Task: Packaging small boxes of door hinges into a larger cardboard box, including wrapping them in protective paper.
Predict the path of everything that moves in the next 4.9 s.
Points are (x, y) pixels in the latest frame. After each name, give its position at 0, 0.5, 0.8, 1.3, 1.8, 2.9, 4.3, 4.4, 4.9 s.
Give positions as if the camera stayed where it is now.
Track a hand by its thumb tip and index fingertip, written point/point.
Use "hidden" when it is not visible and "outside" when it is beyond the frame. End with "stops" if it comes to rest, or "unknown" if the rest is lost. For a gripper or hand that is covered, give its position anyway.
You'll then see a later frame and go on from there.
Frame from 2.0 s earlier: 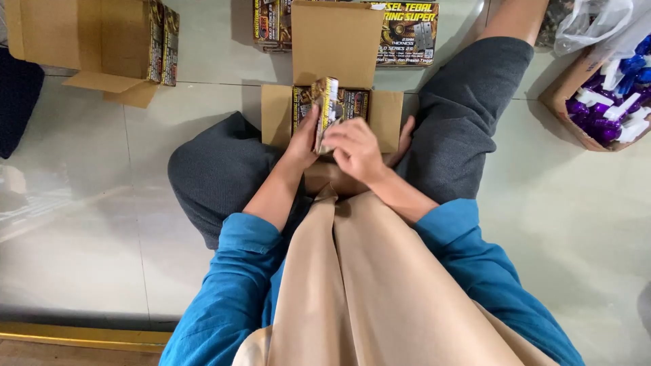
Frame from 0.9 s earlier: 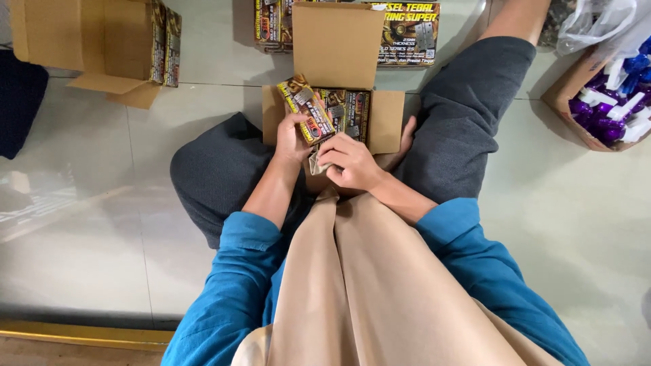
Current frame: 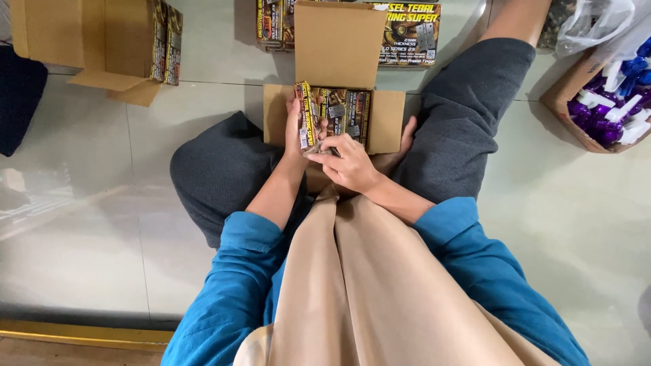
small printed hinge box: (307, 117) (307, 116) (308, 116) (327, 124) (326, 126) (332, 133) (329, 153) stops
beige wiping cloth: (317, 149) (320, 148) (320, 148) (336, 160) (338, 156) (340, 125) (358, 153) stops
left hand: (292, 94)/(320, 93) (280, 98)/(315, 95) (292, 103)/(294, 92) (314, 105)/(318, 85) (315, 106)/(324, 87) (330, 107)/(341, 89) (337, 125)/(342, 141) stops
right hand: (323, 158)/(312, 158) (326, 155)/(313, 156) (327, 153)/(316, 154) (338, 141)/(321, 143) (340, 138)/(326, 139) (348, 128)/(332, 125) (361, 124)/(347, 119) (361, 119)/(349, 115) (360, 114)/(349, 110)

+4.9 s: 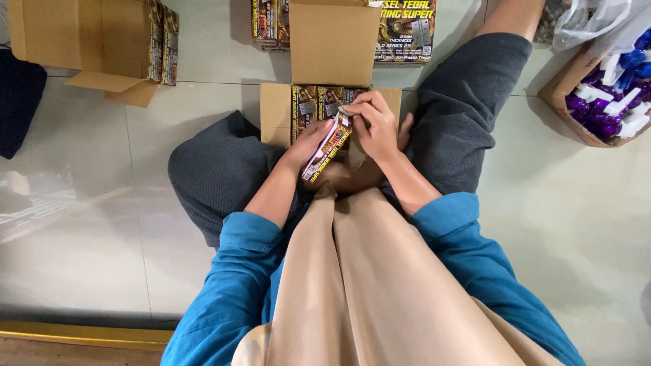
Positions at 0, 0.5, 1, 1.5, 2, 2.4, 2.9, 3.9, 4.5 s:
small printed hinge box: (327, 148) (328, 124) (327, 119) (330, 123) (333, 135) (331, 121) (332, 120) (331, 126) (347, 126)
beige wiping cloth: (355, 148) (366, 135) (353, 145) (352, 134) (353, 131) (341, 165) (342, 164) (359, 134) (378, 165)
left hand: (335, 120)/(339, 140) (337, 122)/(324, 100) (317, 104)/(319, 90) (325, 110)/(327, 96) (332, 115)/(336, 103) (317, 106)/(337, 115) (321, 101)/(335, 104) (330, 125)/(333, 113) (353, 116)/(349, 92)
right hand: (357, 111)/(345, 108) (369, 98)/(363, 90) (339, 125)/(333, 124) (342, 109)/(337, 107) (349, 102)/(347, 99) (325, 150)/(324, 148) (325, 146)/(322, 145) (355, 99)/(352, 96) (348, 123)/(355, 120)

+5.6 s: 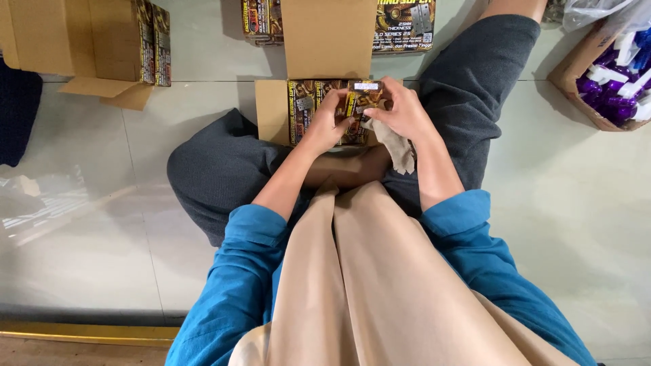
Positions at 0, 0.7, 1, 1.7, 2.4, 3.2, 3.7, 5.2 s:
small printed hinge box: (362, 100) (355, 96) (354, 89) (356, 88) (358, 88) hidden hidden hidden
beige wiping cloth: (394, 144) (384, 145) (383, 137) (386, 131) (391, 128) (388, 132) (387, 132) (404, 134)
left hand: (353, 114)/(350, 90) (350, 96)/(355, 81) (348, 92)/(346, 77) (348, 99)/(347, 77) (350, 95)/(351, 85) (351, 100)/(348, 99) (348, 110)/(344, 114) (295, 103)/(285, 78)
right hand: (368, 113)/(373, 92) (362, 104)/(369, 77) (366, 92)/(366, 82) (369, 94)/(368, 85) (355, 98)/(359, 89) (357, 96)/(366, 93) (358, 95)/(366, 90) (388, 104)/(394, 84)

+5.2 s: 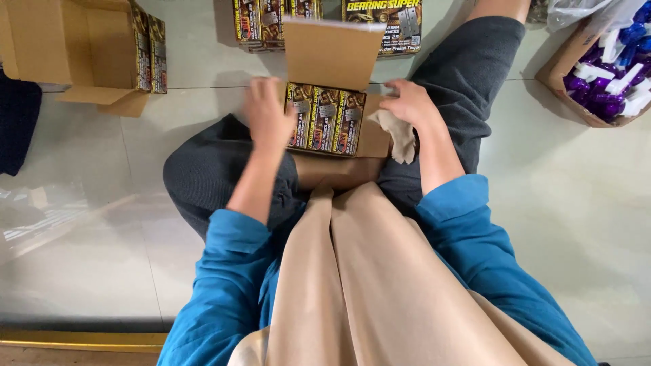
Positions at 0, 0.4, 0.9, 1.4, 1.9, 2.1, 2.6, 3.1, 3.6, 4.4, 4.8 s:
beige wiping cloth: (397, 134) (392, 149) (365, 138) (391, 149) (376, 173) (375, 172) (377, 173) (375, 172) (379, 176) (377, 169) (375, 121)
left hand: (288, 106)/(278, 81) (286, 102)/(296, 107) (298, 109)/(284, 70) (293, 102)/(295, 97) (313, 149)/(302, 112) (311, 149)/(306, 125) (303, 148)/(301, 142) (301, 148)/(300, 144) (300, 142)/(302, 141) (316, 141)/(317, 144) (292, 107)/(282, 90)
right hand: (380, 105)/(386, 85) (369, 115)/(360, 105) (350, 109)/(366, 98) (366, 110)/(362, 80) (350, 148)/(355, 131) (355, 145)/(362, 130) (360, 145)/(367, 130) (363, 144)/(366, 132) (371, 145)/(363, 134) (355, 141)/(354, 139) (342, 121)/(333, 98)

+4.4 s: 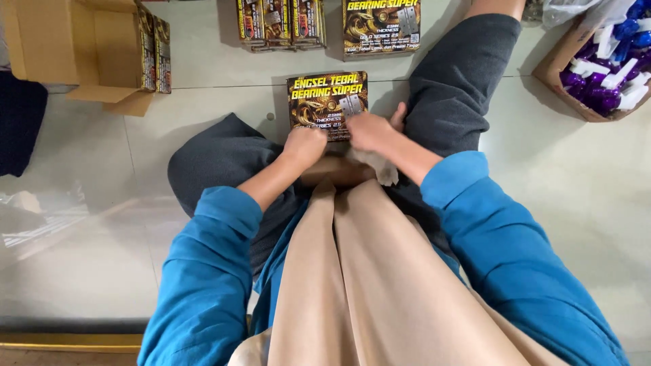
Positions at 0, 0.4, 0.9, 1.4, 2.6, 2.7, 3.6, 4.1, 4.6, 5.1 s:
beige wiping cloth: (377, 166) (375, 118) (370, 85) (375, 109) (378, 122) (376, 125) (402, 33) (332, 82) (393, 111) (419, 60)
large printed hinge carton with lid: (328, 107) (330, 113) (329, 111) (328, 108) (333, 110) (330, 113) (361, 101) (320, 123) (328, 105) (365, 102)
left hand: (318, 138)/(319, 141) (294, 104)/(285, 87) (288, 89)/(280, 86) (314, 107)/(294, 107) (319, 100)/(292, 85) (311, 102)/(294, 96) (291, 120)/(316, 107) (295, 109)/(320, 105) (307, 124)/(311, 103) (313, 130)/(322, 89)
right hand: (356, 138)/(355, 137) (344, 118)/(334, 95) (339, 86)/(332, 64) (359, 99)/(354, 75) (374, 79)/(371, 90) (372, 90)/(365, 99) (369, 72)/(389, 49) (327, 113)/(330, 75) (357, 127)/(391, 108) (403, 80)/(414, 55)

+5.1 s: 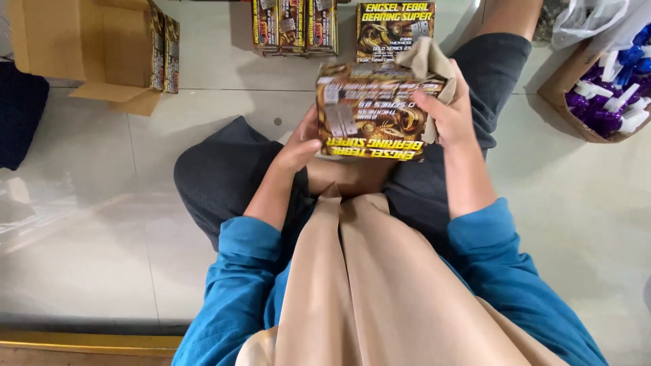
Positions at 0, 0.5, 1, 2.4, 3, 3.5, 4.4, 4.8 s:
beige wiping cloth: (432, 76) (346, 93) (370, 142) hidden (406, 192) (409, 189) (449, 135) (470, 11)
large printed hinge carton with lid: (374, 114) (326, 124) (320, 116) (332, 156) (370, 150) (358, 192) (401, 97) outside
left hand: (320, 139)/(331, 97) (293, 115)/(323, 104) (276, 115)/(312, 103) (294, 127)/(322, 121) (314, 161)/(325, 149) (337, 157)/(322, 133) (363, 114)/(334, 100) (384, 3)/(357, 10)
right hand: (415, 95)/(427, 71) (346, 117)/(344, 74) (348, 153)/(354, 145) (352, 132)/(339, 140) (407, 159)/(406, 124) (413, 154)/(411, 131) (429, 138)/(452, 102) (455, 7)/outside

